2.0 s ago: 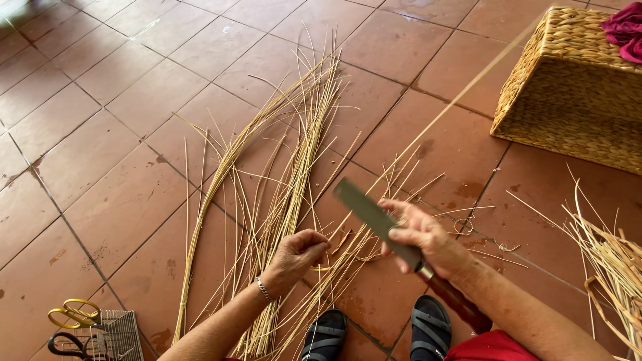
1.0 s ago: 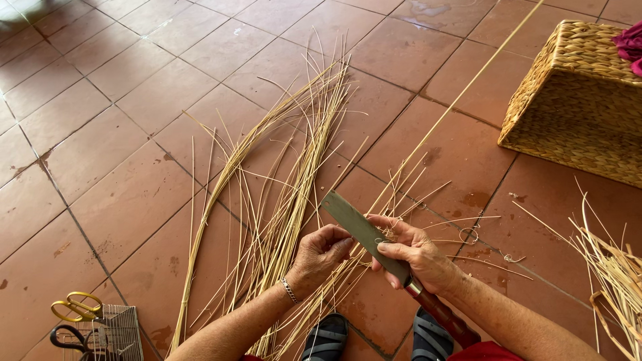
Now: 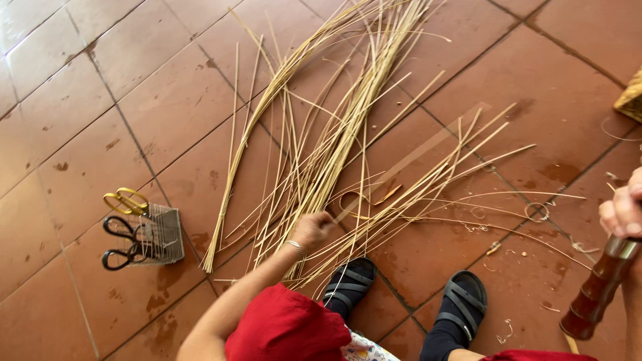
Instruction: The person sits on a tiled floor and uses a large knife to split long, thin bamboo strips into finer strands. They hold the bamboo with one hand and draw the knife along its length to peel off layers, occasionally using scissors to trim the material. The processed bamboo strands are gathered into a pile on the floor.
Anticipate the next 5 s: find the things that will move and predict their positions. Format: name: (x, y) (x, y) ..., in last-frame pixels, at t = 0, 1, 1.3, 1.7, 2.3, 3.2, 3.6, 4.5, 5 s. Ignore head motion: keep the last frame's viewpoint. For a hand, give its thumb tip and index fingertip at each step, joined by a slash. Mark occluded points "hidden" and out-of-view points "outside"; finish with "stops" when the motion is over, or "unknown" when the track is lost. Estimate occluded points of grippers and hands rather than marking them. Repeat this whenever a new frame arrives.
large knife with wooden handle: (482, 239) (490, 250) (489, 249) (492, 255) (499, 264) (499, 272) (498, 271) (476, 265) (420, 228)
loose bunch of short bamboo strips: (386, 216) (386, 216) (386, 216) (386, 216) (372, 227) (365, 221) (368, 224) (346, 206) (333, 197)
thick tied bundle of long bamboo strips: (356, 110) (338, 111) (332, 115) stops
left hand: (335, 225)/(336, 222) (295, 206)/(289, 201) (291, 203)/(291, 195) (336, 229)/(324, 211) (354, 250)/(342, 221) (352, 236)/(345, 227) (366, 244)/(352, 224) (343, 222)/(339, 222) (326, 219)/(328, 221)

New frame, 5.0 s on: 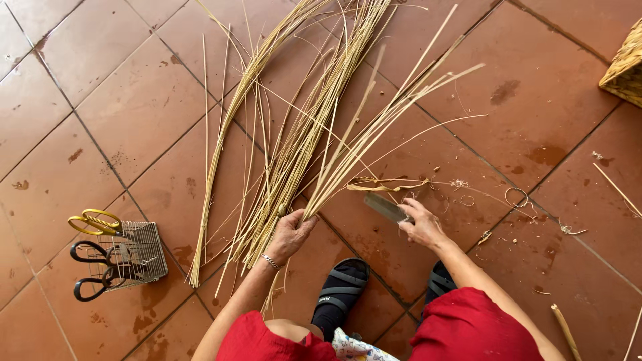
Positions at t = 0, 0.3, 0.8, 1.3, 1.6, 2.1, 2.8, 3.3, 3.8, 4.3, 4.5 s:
large knife with wooden handle: (411, 220) (404, 233) (412, 211) (396, 265) (409, 264) (506, 241) (505, 233) (519, 232) (500, 192) (487, 186) (474, 197)
loose bunch of short bamboo strips: (321, 196) (303, 193) (314, 192) (337, 190) (343, 187) (299, 186) (283, 186) (135, 237) (215, 297) outside outside
curled bamboo peel scrap: (383, 185) (383, 185) (380, 185) (355, 254) (362, 254) (452, 241) (476, 225) stops
left hand: (316, 219)/(317, 220) (311, 211)/(310, 216) (316, 215)/(319, 219) (345, 202)/(341, 205) (338, 203)/(336, 204) (287, 204)/(291, 191) (264, 201)/(261, 196) (158, 250)/(165, 242) (218, 324)/(216, 332) outside/(12, 311) outside
right hand: (395, 224)/(392, 203) (386, 234)/(382, 226) (382, 205)/(375, 191) (372, 269)/(366, 259) (385, 269)/(377, 262) (482, 240)/(477, 224) (479, 232)/(478, 215) (492, 226)/(486, 212) (481, 198)/(470, 182) (473, 197)/(458, 185) (459, 208)/(449, 195)

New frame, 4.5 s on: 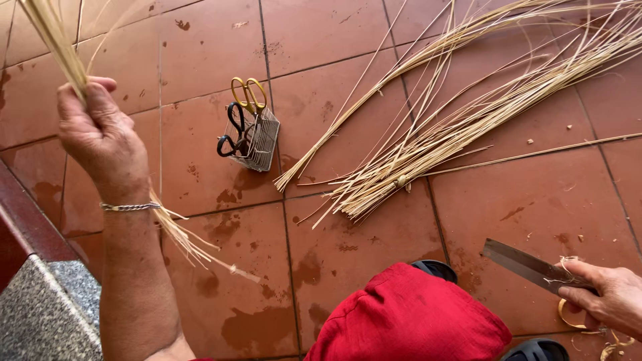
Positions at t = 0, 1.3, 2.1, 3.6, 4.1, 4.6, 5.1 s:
large knife with wooden handle: (582, 289) (481, 287) (434, 287) outside (497, 286) (586, 259) (504, 270)
single thin bamboo strip: hidden hidden (421, 198) (512, 200) (495, 231) (433, 232) (217, 134)
loose bunch of short bamboo strips: (85, 90) (324, 143) stops
left hand: (101, 84)/(119, 94) (390, 172)/(381, 169) (385, 281)/(387, 282) (489, 202)/(486, 201) (446, 231)/(444, 233) (409, 231)/(410, 231) (234, 142)/(212, 133)
right hand: (558, 288)/(551, 270) (477, 256)/(474, 251) (427, 254)/(412, 239) outside (494, 248)/(487, 226) (582, 228)/(575, 223) (494, 243)/(503, 228)

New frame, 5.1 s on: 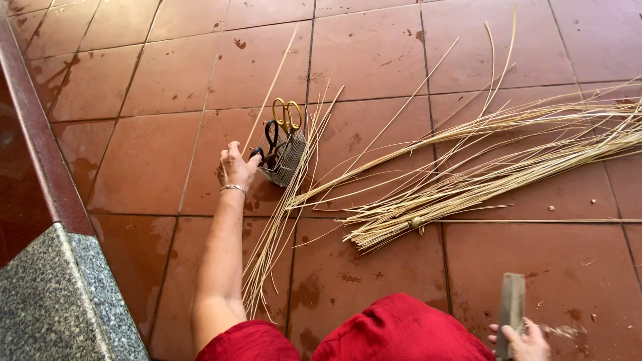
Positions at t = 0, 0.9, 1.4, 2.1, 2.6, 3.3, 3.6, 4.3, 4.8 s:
large knife with wooden handle: (508, 339) (485, 355) outside stops
black-handled scissors: (268, 160) (326, 133) (509, 299) (618, 345) outside outside outside (545, 344) (548, 357)
single thin bamboo strip: (247, 145) (329, 110) (499, 270) (535, 248) (469, 215) (463, 191) (423, 98) (408, 173) (402, 178)
left hand: (261, 155)/(243, 144) (308, 132)/(303, 133) (475, 264)/(470, 256) (517, 253)/(517, 247) (432, 210)/(438, 206) (451, 193)/(451, 192) (435, 119)/(441, 121) (376, 155)/(378, 153) (379, 165)/(382, 166)
right hand: (501, 308)/(512, 294) (492, 296)/(501, 287) (464, 292)/(462, 291) (543, 323)/(533, 296) outside/(610, 319) (619, 355)/(580, 321) (628, 360)/(588, 322) (496, 322)/(525, 323) (532, 331)/(544, 335)

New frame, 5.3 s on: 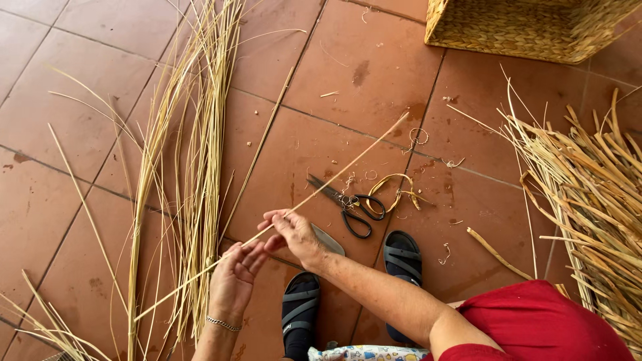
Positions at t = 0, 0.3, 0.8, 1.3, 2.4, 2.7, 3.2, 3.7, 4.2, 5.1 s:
large knife with wooden handle: (336, 249) (336, 249) (346, 250) (344, 250) (320, 263) (322, 266) (327, 248) (327, 254) (332, 237) (330, 239)
single thin bamboo strip: (276, 223) (307, 203) (279, 241) (279, 227) (354, 142) (337, 175) (325, 194) (311, 223) (306, 224) (296, 241)
left hand: (237, 246)/(247, 247) (255, 262)/(259, 256) (274, 264)/(277, 266) (279, 256)/(282, 257) (285, 254)/(288, 253) (280, 271)/(280, 274) (272, 279)/(274, 276) (286, 274)/(284, 275) (274, 273)/(271, 269) (276, 275)/(278, 277)
right hand: (278, 216)/(269, 216) (303, 195)/(297, 202) (331, 251)/(339, 229) (330, 240)/(336, 234) (303, 243)/(299, 233) (304, 246)/(303, 235) (312, 229)/(312, 220) (310, 235)/(310, 227) (319, 215)/(319, 208) (315, 220)/(314, 211)

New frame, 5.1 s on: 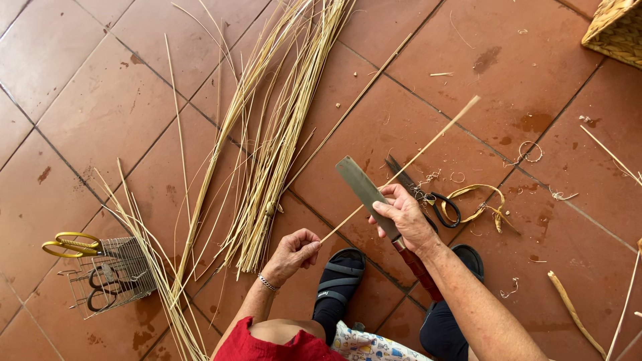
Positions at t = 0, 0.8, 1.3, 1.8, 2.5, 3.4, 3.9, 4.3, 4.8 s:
large knife with wooden handle: (392, 231) (393, 229) (404, 220) (372, 251) (397, 226) (452, 194) (453, 194) (446, 203) (432, 209)
single thin bamboo strip: (349, 218) (342, 222) (325, 222) (339, 230) (328, 233) (234, 261) (187, 289) hidden hidden
left hand: (319, 243)/(320, 244) (322, 241)/(321, 243) (318, 231)/(322, 233) (330, 237)/(334, 237) (320, 242)/(322, 243) (236, 258)/(235, 254) (194, 284)/(183, 280) (237, 227)/(228, 223) (245, 220)/(239, 213)
right hand: (376, 204)/(377, 195) (380, 200)/(382, 192) (394, 192)/(391, 175) (353, 225)/(352, 216) (383, 199)/(385, 191) (441, 159)/(440, 155) (438, 161)/(435, 159) (431, 172)/(426, 165) (418, 181)/(414, 173)

